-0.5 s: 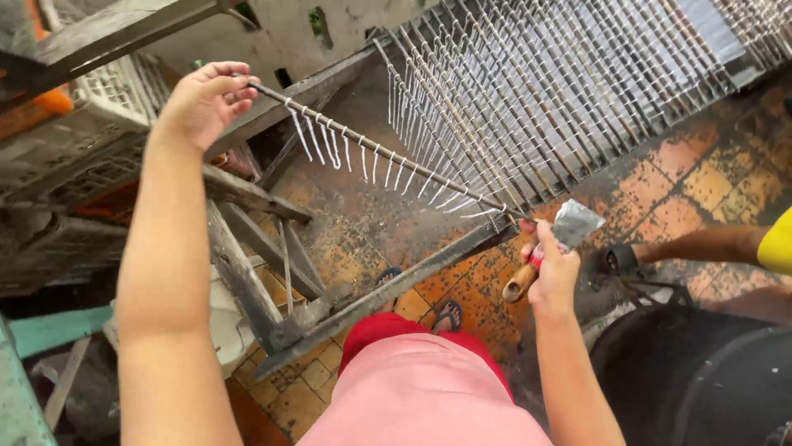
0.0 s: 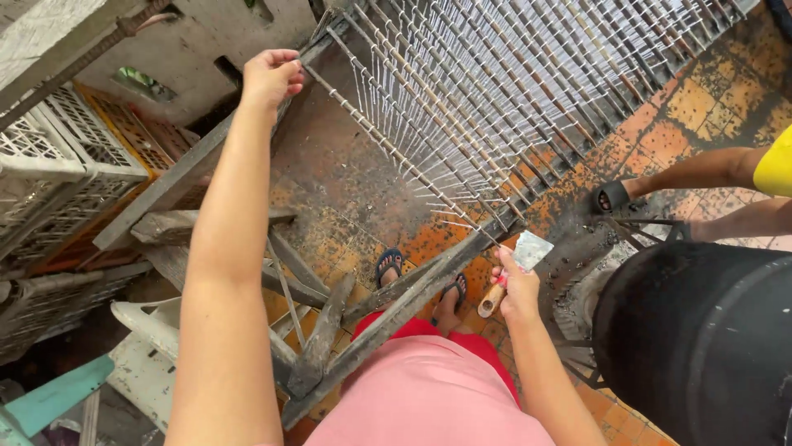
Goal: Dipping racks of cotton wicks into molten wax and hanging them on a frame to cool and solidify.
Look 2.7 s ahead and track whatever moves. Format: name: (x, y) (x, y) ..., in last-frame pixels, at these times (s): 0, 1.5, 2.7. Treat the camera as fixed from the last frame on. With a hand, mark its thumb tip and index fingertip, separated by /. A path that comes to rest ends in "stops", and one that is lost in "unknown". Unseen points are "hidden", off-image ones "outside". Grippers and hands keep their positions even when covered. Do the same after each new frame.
metal scraper with wooden handle: (514, 271) (350, 143) (591, 317)
left hand: (297, 65)/(297, 57) (347, 156)/(344, 159) (583, 339)/(582, 330)
right hand: (502, 249)/(500, 249) (509, 221)/(506, 212) outside

